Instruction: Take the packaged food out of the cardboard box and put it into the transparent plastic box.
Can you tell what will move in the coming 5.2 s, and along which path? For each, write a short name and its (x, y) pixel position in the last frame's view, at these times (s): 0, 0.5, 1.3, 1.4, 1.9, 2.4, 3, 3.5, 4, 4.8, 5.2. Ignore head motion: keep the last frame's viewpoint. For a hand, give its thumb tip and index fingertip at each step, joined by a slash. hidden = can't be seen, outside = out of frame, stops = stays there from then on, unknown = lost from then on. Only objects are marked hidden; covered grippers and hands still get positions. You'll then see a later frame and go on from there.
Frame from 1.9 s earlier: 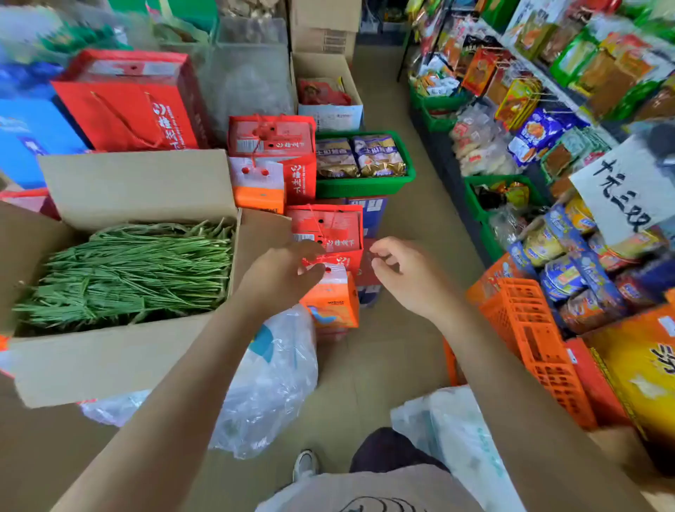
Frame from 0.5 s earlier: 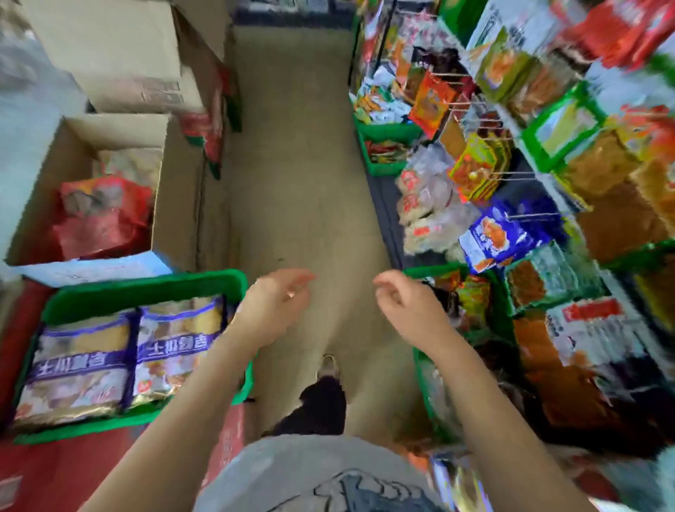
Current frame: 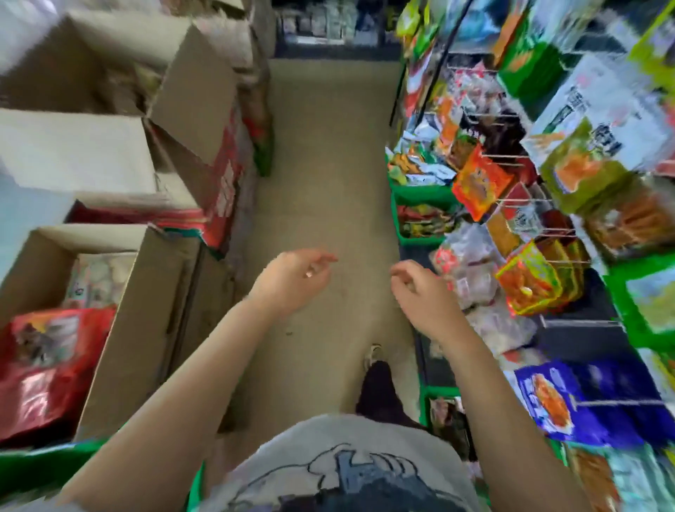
small wrapped brown cake: hidden hidden hidden hidden (12, 38) outside outside outside stops
left hand: (328, 272)/(332, 265) (209, 97)/(208, 98) (79, 101)/(39, 86) (80, 100)/(42, 87) (11, 34)/outside outside outside outside outside (26, 110)/outside outside
right hand: (394, 282)/(386, 273) (270, 96)/(261, 97) (117, 119)/(103, 128) (119, 124)/(108, 134) (19, 30)/(18, 34) outside outside outside outside (89, 95)/(69, 93) (5, 41)/(2, 56)

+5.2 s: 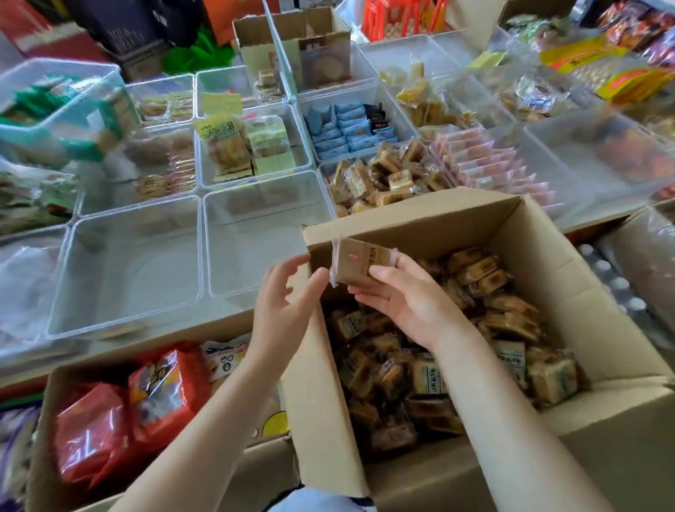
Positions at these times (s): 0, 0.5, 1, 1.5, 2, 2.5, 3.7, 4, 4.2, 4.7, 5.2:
small wrapped brown cake: (362, 264) (126, 302) (107, 316) (119, 318) stops
small wrapped brown cake: hidden hidden hidden hidden hidden hidden (122, 291) (121, 310) (118, 307) (127, 304) (127, 304)
left hand: (327, 269)/(313, 252) (106, 311)/(97, 291) (68, 362)/(50, 330) (51, 357)/(50, 334) (334, 263)/(344, 245) (374, 272)/(371, 223) (73, 330)/(53, 317) (81, 334)/(47, 315) (83, 338)/(44, 315) (262, 309)/(262, 288) (338, 312)/(313, 272)
right hand: (373, 264)/(366, 252) (130, 312)/(128, 293) (107, 314)/(107, 310) (87, 312)/(96, 299) (389, 255)/(385, 257) (420, 279)/(419, 264) (102, 302)/(113, 289) (99, 303)/(113, 305) (97, 308)/(113, 300) (265, 246)/(263, 258) (428, 326)/(400, 299)

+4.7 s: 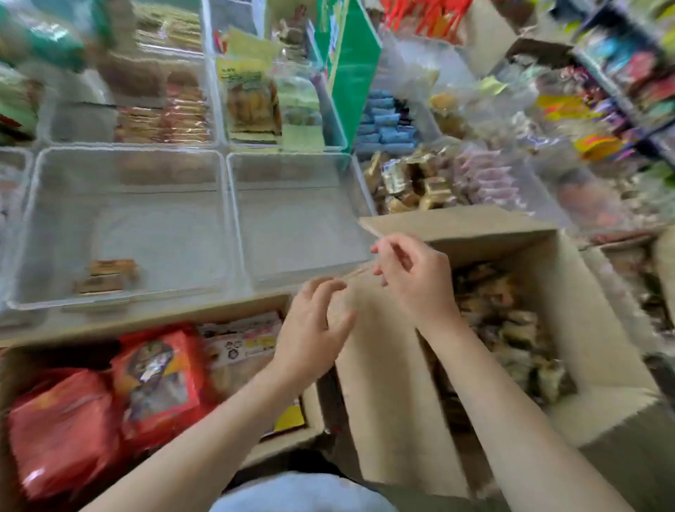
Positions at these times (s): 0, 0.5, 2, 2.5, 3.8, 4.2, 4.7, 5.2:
small wrapped brown cake: hidden hidden hidden hidden (446, 241) (197, 236) (123, 224) (106, 249)
left hand: (352, 306)/(344, 281) (438, 319)/(401, 272) (65, 291)/(23, 268) (71, 286)/(36, 261) (397, 299)/(373, 250) (110, 300)/(71, 271) (53, 275)/(35, 238) (64, 281)/(42, 247)
right hand: (384, 243)/(374, 254) (466, 332)/(437, 303) (120, 253)/(119, 250) (119, 249)/(115, 257) (465, 225)/(432, 225) (203, 222)/(185, 229) (114, 223)/(129, 221) (103, 238)/(100, 239)

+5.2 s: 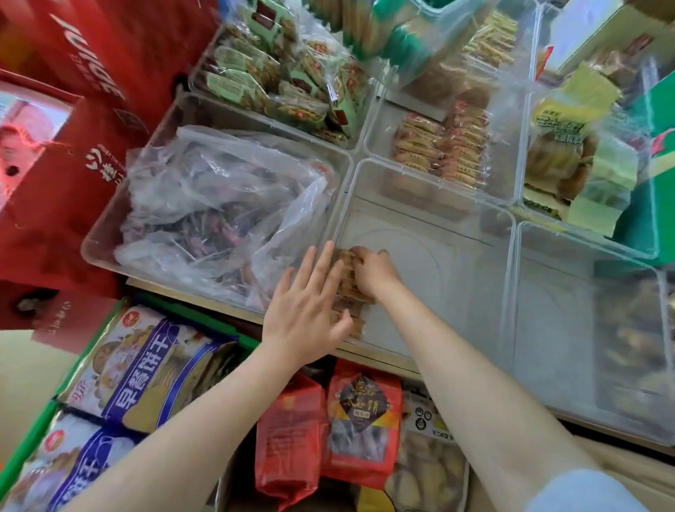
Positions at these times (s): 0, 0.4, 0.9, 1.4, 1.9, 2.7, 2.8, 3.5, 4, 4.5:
small wrapped brown cake: hidden hidden hidden hidden outside (445, 294) (424, 275) (356, 245) (359, 240) (359, 240)
left hand: (345, 310)/(333, 262) (344, 308)/(337, 260) outside outside outside (350, 293)/(342, 248) (349, 292)/(342, 249) (348, 296)/(338, 250) (338, 295)/(331, 252) outside
right hand: (362, 256)/(351, 249) (348, 265)/(376, 241) outside outside outside (451, 286)/(457, 281) (424, 267)/(433, 257) (363, 245)/(361, 237) (397, 283)/(387, 274) outside

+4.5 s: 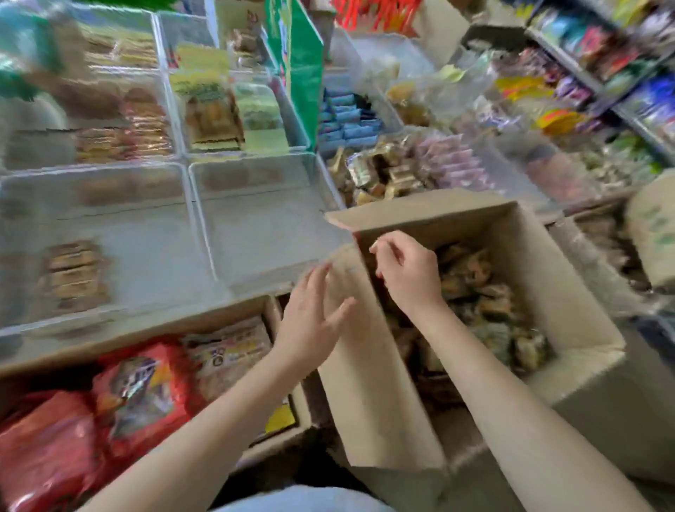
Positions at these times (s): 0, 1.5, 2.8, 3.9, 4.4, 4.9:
small wrapped brown cake: hidden (258, 255) (78, 245) (86, 237) stops
small wrapped brown cake: hidden hidden hidden hidden (406, 283) (412, 240)
left hand: (352, 296)/(330, 258) (230, 230)/(232, 236) (16, 285)/outside (394, 308)/(379, 259) (395, 309)/(379, 260) (372, 307)/(359, 264)
right hand: (384, 242)/(373, 252) (264, 267)/(263, 238) (77, 261)/(71, 243) (415, 280)/(413, 270) (402, 285)/(402, 275) (413, 218)/(390, 231)

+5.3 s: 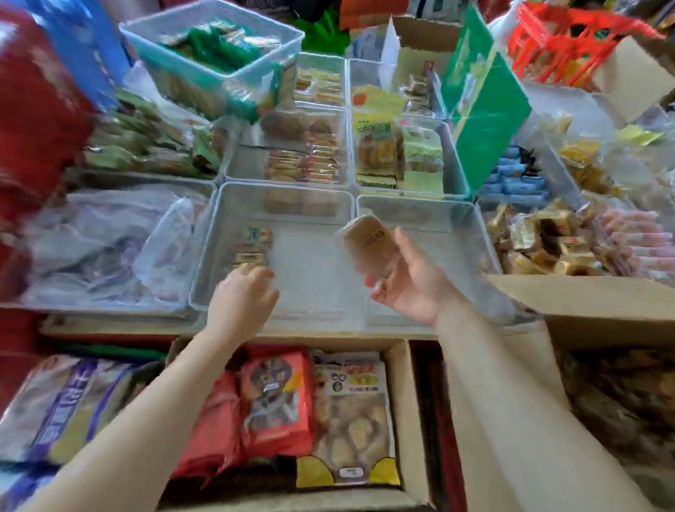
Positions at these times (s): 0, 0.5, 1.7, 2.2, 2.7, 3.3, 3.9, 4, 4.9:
small wrapped brown cake: (369, 245) (268, 217) (251, 230) (246, 231) (251, 226) stops
small wrapped brown cake: hidden hidden hidden hidden hidden hidden (593, 410) (612, 382) (293, 258)
left hand: (274, 286)/(270, 279) (228, 264)/(208, 227) (228, 266)/(209, 231) (228, 270)/(211, 235) (226, 265)/(204, 228) (592, 388)/(574, 332) (586, 395)/(586, 343) (585, 392)/(587, 335) (222, 272)/(207, 237)
right hand: (392, 232)/(360, 246) (267, 213)/(266, 214) (252, 236)/(254, 224) (236, 232)/(251, 222) (263, 252)/(266, 261) (609, 339)/(603, 362) (592, 398)/(578, 396) (633, 371)/(589, 375) (292, 265)/(291, 254)

